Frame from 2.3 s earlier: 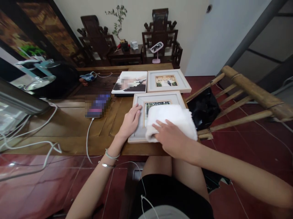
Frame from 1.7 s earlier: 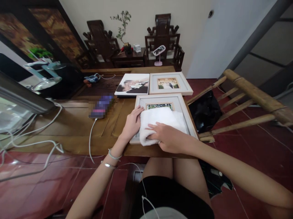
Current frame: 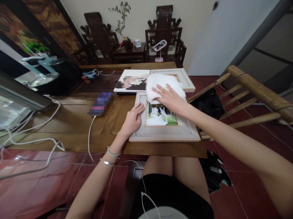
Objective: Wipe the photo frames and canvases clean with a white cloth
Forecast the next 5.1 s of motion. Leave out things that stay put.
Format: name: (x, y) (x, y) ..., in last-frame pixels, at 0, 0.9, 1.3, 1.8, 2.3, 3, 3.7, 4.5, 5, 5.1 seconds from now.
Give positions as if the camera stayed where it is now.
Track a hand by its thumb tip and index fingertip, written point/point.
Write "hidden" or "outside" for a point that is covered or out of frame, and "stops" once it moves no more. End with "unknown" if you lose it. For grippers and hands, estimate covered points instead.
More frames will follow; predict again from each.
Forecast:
fluffy white cloth: (165, 89) (196, 99) (208, 130) (181, 92) (188, 135) (175, 99) (175, 99) (175, 132) (168, 95) (168, 97)
right hand: (164, 100)/(155, 100) (189, 109)/(185, 112) (204, 146)/(192, 149) (177, 100)/(170, 98) (182, 155)/(169, 152) (174, 110)/(164, 109) (177, 110)/(163, 107) (177, 148)/(160, 147) (170, 105)/(157, 104) (167, 108)/(156, 108)

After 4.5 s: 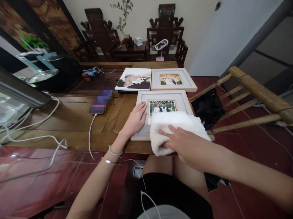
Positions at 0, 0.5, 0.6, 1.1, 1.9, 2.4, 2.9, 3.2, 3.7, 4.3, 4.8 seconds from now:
fluffy white cloth: (177, 131) (170, 94) (170, 97) (164, 124) (161, 117) (162, 128) (184, 127) (169, 127) (210, 116) (159, 91) (194, 93)
left hand: (146, 113)/(149, 105) (146, 112)/(149, 105) (146, 113)/(149, 105) (145, 109)/(149, 102) (141, 109)/(145, 99) (143, 111)/(147, 105) (144, 112)/(147, 106) (143, 112)/(148, 106) (145, 112)/(148, 108) (145, 112)/(149, 107) (141, 113)/(148, 106)
right hand: (179, 148)/(162, 146) (171, 105)/(158, 103) (169, 108)/(157, 107) (160, 139)/(150, 138) (152, 131)/(149, 131) (156, 144)/(152, 147) (179, 140)/(173, 146) (165, 142)/(159, 145) (199, 125)/(190, 127) (151, 99)/(150, 100) (188, 100)/(183, 102)

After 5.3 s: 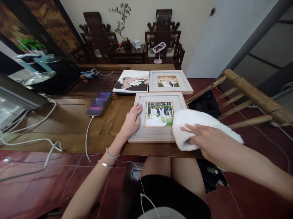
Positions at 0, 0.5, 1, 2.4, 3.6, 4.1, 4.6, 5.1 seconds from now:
fluffy white cloth: (202, 129) (174, 96) (179, 131) (171, 109) (156, 101) (157, 127) (188, 128) (180, 128)
left hand: (138, 115)/(144, 108) (138, 115)/(145, 108) (138, 115)/(145, 108) (143, 114)/(145, 107) (140, 110)/(142, 100) (135, 108)/(143, 101) (143, 111)/(146, 107) (145, 114)/(145, 108)
right hand: (203, 143)/(187, 145) (176, 104)/(164, 102) (185, 144)/(167, 145) (172, 121)/(157, 118) (152, 110)/(144, 109) (148, 145)/(142, 143) (183, 144)/(172, 142) (171, 144)/(166, 144)

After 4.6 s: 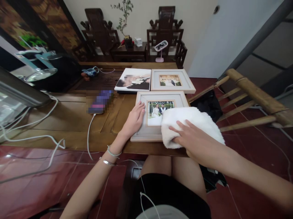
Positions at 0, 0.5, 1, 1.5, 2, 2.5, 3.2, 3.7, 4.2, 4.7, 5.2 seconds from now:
fluffy white cloth: (190, 127) (182, 127) (196, 107) (176, 92) (178, 133) (172, 98) (168, 135) (163, 99) (162, 92) (162, 82) (165, 94)
left hand: (145, 110)/(148, 106) (147, 113)/(147, 107) (147, 114)/(148, 107) (147, 113)/(148, 106) (147, 113)/(149, 106) (146, 113)/(148, 106) (146, 111)/(148, 106) (143, 108)/(142, 97) (143, 111)/(147, 104) (144, 113)/(148, 107) (145, 113)/(148, 108)
right hand: (185, 144)/(174, 142) (173, 144)/(167, 143) (192, 118)/(180, 115) (176, 98)/(165, 98) (178, 147)/(169, 149) (176, 108)/(161, 105) (168, 151)/(152, 146) (164, 111)/(149, 109) unknown

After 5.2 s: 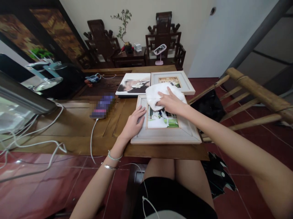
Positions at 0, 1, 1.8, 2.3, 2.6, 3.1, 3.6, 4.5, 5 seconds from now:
fluffy white cloth: (165, 97) (193, 105) (200, 137) (184, 88) (182, 107) (183, 121) (180, 108) (178, 96) (175, 137)
right hand: (167, 104)/(158, 107) (196, 117)/(182, 113) (203, 152)/(182, 148) (186, 102)/(171, 99) (180, 118)/(170, 117) (189, 136)/(170, 130) (177, 119)/(168, 115) (175, 106)/(167, 101) (185, 153)/(164, 150)

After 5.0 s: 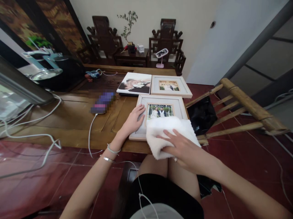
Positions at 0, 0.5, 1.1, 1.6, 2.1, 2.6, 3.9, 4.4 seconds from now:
fluffy white cloth: (171, 136) (175, 99) (169, 134) (168, 101) (168, 134) (160, 99) (195, 127) (182, 96)
left hand: (145, 115)/(148, 109) (147, 117)/(147, 108) (145, 116)/(146, 108) (146, 116)/(147, 108) (145, 115)/(147, 108) (144, 112)/(144, 101) (146, 114)/(148, 108) (147, 115)/(148, 109)
right hand: (179, 151)/(160, 148) (171, 110)/(163, 104) (171, 152)/(155, 145) (167, 113)/(155, 108) (177, 148)/(151, 143) (157, 109)/(146, 108) (188, 139)/(176, 139) (180, 104)/(171, 101)

